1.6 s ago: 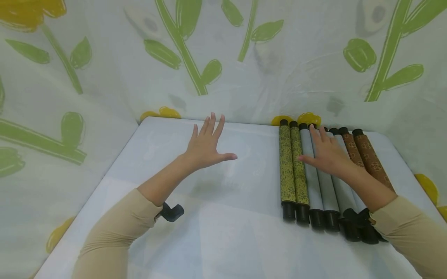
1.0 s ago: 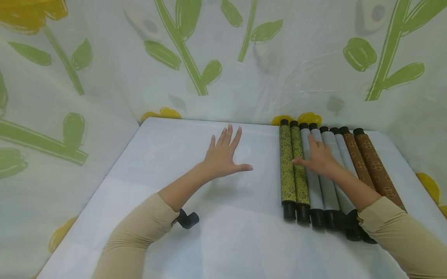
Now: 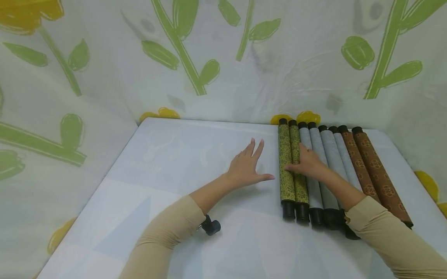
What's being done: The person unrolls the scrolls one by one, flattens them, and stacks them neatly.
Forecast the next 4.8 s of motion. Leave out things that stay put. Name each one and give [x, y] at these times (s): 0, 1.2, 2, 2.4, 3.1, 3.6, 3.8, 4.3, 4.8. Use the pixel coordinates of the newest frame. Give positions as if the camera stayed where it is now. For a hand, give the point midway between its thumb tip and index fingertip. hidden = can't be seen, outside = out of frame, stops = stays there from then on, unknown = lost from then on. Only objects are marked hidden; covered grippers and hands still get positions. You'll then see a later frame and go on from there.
yellow-green patterned scroll: [293, 165] [293, 165] [290, 165] [288, 165] [283, 165] [277, 165] [275, 165] [269, 164] [260, 163]
left hand: [268, 159] [286, 162] [287, 161] [286, 161] [282, 160] [278, 162] [276, 163] [269, 161] [260, 161]
right hand: [293, 155] [291, 156] [289, 155] [286, 155] [282, 157] [278, 158] [276, 158] [268, 156] [260, 155]

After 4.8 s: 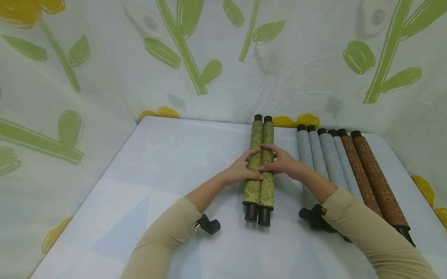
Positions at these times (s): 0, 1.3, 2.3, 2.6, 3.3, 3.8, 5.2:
yellow-green patterned scroll: [261, 164] [232, 163] [213, 164] stops
left hand: [261, 162] [230, 161] [212, 163] [207, 162] [206, 162] stops
right hand: [261, 156] [230, 155] [210, 157] [205, 156] [207, 157] [213, 156] [218, 157]

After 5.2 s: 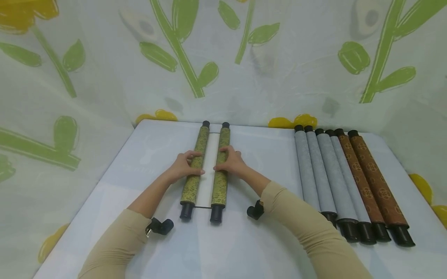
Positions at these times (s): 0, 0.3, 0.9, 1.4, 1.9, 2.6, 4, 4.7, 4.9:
left hand: [201, 163] [197, 163] [199, 164] [198, 166] [193, 165] [191, 164] [181, 161] stops
right hand: [216, 159] [218, 159] [218, 160] [222, 162] [224, 161] [230, 161] [236, 160] stops

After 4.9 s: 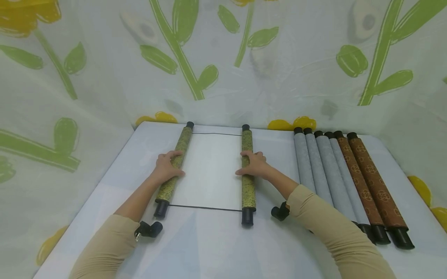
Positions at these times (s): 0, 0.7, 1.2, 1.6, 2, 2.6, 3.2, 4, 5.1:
left hand: [180, 163] [172, 160] [170, 160] [174, 163] [170, 162] [169, 162] [164, 160] [162, 161] [156, 161]
right hand: [238, 163] [246, 163] [247, 163] [245, 164] [249, 163] [252, 162] [255, 162] [258, 163] [262, 163]

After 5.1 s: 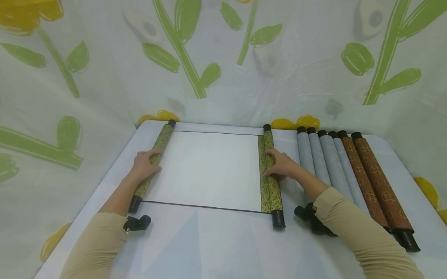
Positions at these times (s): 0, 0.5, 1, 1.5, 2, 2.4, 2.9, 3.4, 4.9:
left hand: [158, 159] [155, 159] [150, 156] [149, 157] [149, 157] [146, 157] [140, 155] [143, 158] [133, 158]

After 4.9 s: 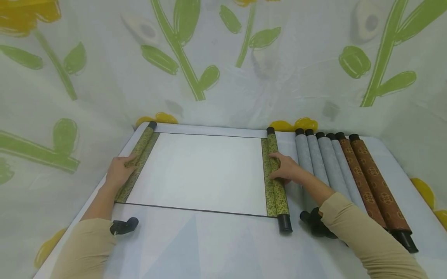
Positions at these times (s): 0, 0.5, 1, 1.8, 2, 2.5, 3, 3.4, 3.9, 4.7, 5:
left hand: [132, 161] [133, 162] [133, 158] [148, 145] [152, 144] [159, 139] [173, 142] [187, 147] [206, 153] [237, 154] [249, 154]
right hand: [269, 166] [269, 165] [280, 161] [297, 161] [304, 162] [313, 165] [313, 168] [316, 171] [316, 175] [316, 175] unknown

